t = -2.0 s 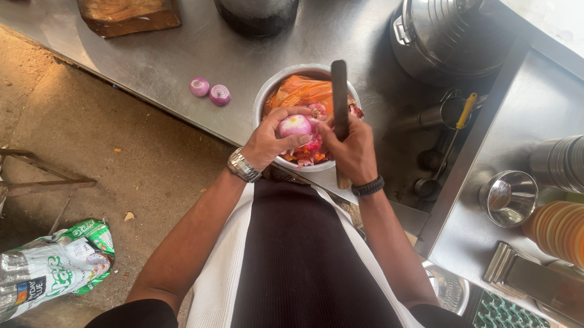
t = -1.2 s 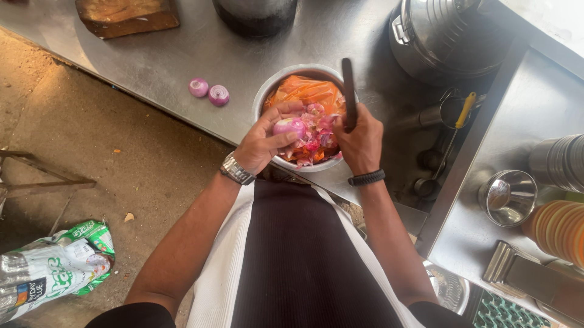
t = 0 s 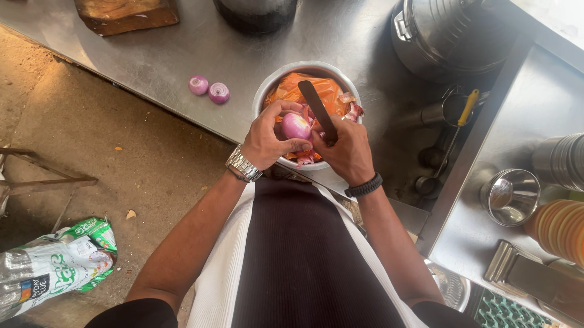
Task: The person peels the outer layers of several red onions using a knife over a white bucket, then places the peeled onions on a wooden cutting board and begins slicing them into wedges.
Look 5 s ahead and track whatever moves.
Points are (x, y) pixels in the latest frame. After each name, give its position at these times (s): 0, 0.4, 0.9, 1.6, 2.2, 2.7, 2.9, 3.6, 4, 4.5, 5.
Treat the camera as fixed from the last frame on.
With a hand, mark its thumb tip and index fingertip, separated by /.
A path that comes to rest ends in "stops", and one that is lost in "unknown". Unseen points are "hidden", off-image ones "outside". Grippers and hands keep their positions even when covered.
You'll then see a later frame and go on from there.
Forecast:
wooden-handled knife: (327, 128) (335, 119) (339, 119) (337, 121) (333, 123) (346, 118) (347, 119) (331, 128) (331, 127) (329, 126) (341, 118)
left hand: (309, 147)/(298, 110) (300, 137)/(298, 110) (278, 118)/(294, 103) (295, 124)/(303, 121) (297, 121)/(299, 118) (297, 126)/(308, 122) (296, 127)/(307, 116) (303, 138)/(297, 111) (307, 134)/(295, 110) (303, 143)/(294, 117) (278, 127)/(297, 111)
right hand: (312, 133)/(319, 127) (320, 126)/(322, 130) (323, 124)/(324, 124) (318, 123)/(323, 124) (320, 125)/(324, 123) (327, 118)/(330, 122) (326, 121)/(335, 118) (315, 130)/(321, 128) (316, 131)/(318, 122) (317, 132)/(322, 128) (326, 122)/(327, 125)

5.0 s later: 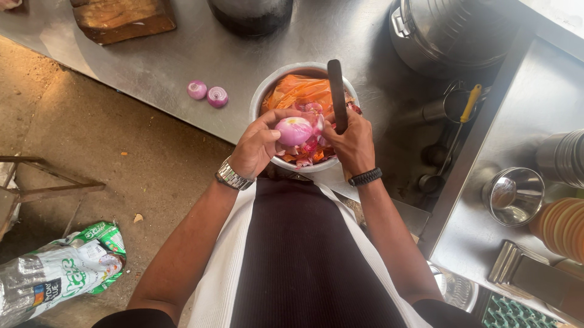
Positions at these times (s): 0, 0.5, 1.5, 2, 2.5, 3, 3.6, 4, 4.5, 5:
wooden-handled knife: (340, 118) (322, 127) (339, 120) (329, 132) (327, 129) (344, 121) (335, 123) (336, 123) (345, 115) (341, 149)
red onion: (294, 131) (290, 129) (292, 131) (288, 128) (291, 129) (291, 122) (295, 121) (298, 126) (299, 128) (291, 118)
left hand: (276, 131)/(295, 113) (303, 143)/(296, 107) (302, 145)/(301, 112) (292, 136)/(298, 113) (301, 140)/(298, 108) (293, 130)/(297, 103) (297, 132)/(295, 107) (307, 147)/(297, 111) (298, 146)/(296, 113) (294, 135)/(284, 104)
right hand: (326, 123)/(326, 126) (301, 136)/(315, 128) (321, 125)/(326, 124) (307, 132)/(312, 125) (309, 131)/(313, 128) (325, 128)/(328, 129) (311, 129)/(317, 120) (314, 126)/(316, 121) (321, 120)/(329, 122) (310, 132)/(320, 136)

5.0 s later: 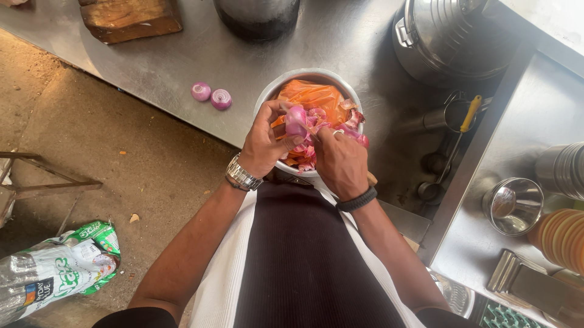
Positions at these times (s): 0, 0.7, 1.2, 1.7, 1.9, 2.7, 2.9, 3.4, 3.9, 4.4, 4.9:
wooden-handled knife: (345, 155) (345, 154) (345, 153) (339, 131) (340, 141) (344, 138) (352, 137) (349, 130) (352, 131) stops
red onion: (296, 123) (295, 127) (296, 129) (288, 127) (287, 133) (287, 141) (287, 142) (283, 141) stops
left hand: (299, 140)/(289, 109) (299, 143)/(294, 111) (295, 140)/(296, 108) (294, 143)/(289, 107) (300, 149)/(295, 114) (289, 157)/(291, 126) (288, 155)/(293, 126) (285, 153)/(290, 122) (284, 152)/(291, 121) (286, 155)/(290, 123) (287, 156)/(288, 125)
right hand: (314, 138)/(324, 141) (314, 139)/(320, 140) (315, 138)/(324, 141) (325, 124)/(328, 138) (328, 138)/(336, 108) (340, 118)/(341, 151) (327, 133)/(335, 146) (352, 113)/(337, 123) (334, 120)/(338, 133) (354, 114)/(339, 116) (325, 131)/(338, 120)

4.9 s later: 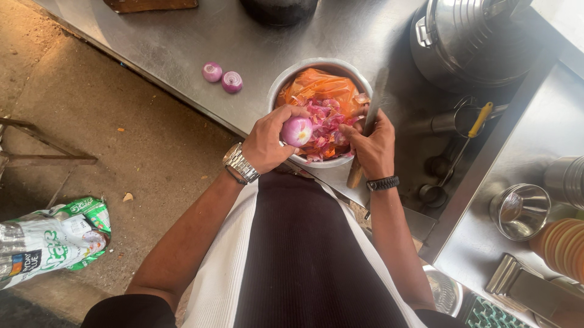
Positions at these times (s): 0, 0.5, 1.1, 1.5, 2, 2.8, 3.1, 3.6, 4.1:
wooden-handled knife: (368, 128) (340, 132) (358, 133) (351, 143) (244, 113) (87, 46) (11, 24) outside outside
red onion: (297, 131) (304, 133) (285, 123) (245, 127) (177, 161) (77, 141) (60, 149) (7, 72) outside
left hand: (299, 145)/(304, 114) (305, 143)/(312, 113) (298, 141)/(277, 99) (223, 109)/(249, 107) (175, 141)/(179, 148) (56, 107)/(86, 108) (32, 118)/(54, 109) outside outside
right hand: (339, 124)/(353, 114) (316, 128)/(322, 120) (341, 128)/(347, 112) (337, 125)/(340, 132) (244, 143)/(246, 135) (104, 73)/(109, 71) (36, 51)/(46, 51) outside outside

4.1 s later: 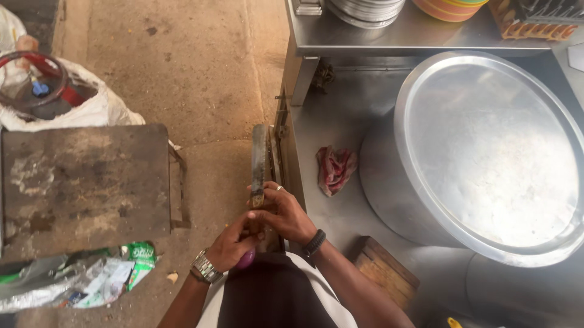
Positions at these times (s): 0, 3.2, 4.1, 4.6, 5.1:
wooden-handled knife: (258, 182) (173, 98) (269, 193) (236, 213) (245, 225)
red onion: (244, 257) (196, 176) (255, 264) (233, 283) (250, 289)
orange plate: hidden hidden (330, 271) (292, 274) (303, 272)
left hand: (259, 236)/(263, 223) (203, 151)/(200, 151) (278, 256)/(277, 246) (250, 269)/(244, 262) (267, 273)/(261, 267)
right hand: (250, 213)/(250, 202) (397, 135)/(394, 133) outside (365, 309)/(394, 263) (373, 298)/(395, 249)

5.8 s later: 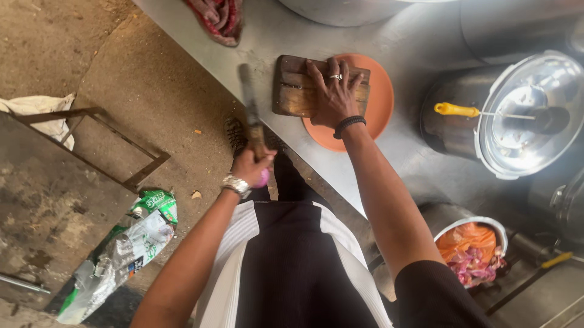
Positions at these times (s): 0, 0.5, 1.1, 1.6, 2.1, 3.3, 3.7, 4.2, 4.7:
wooden-handled knife: (252, 114) (344, 126) (356, 150) (339, 117) (340, 115) (331, 133) (336, 127) (331, 128) (336, 130)
red onion: (259, 176) (287, 179) (341, 119) (343, 111) (350, 114) (348, 111) (346, 112) (343, 111) (347, 108)
left hand: (276, 154)/(274, 151) (308, 170)/(303, 158) (339, 127)/(357, 106) (341, 117)/(348, 94) (348, 121)/(354, 100) (357, 107)/(353, 105) (357, 101)/(350, 110) (358, 99)/(353, 102) (352, 101)/(352, 102)
right hand: (312, 122)/(305, 55) (325, 137)/(322, 130) (335, 167)/(339, 164) (326, 138)/(336, 138) (328, 134)/(339, 135) (329, 141)/(335, 143) (331, 134)/(335, 139) (328, 137)/(335, 136) (330, 134)/(338, 133)

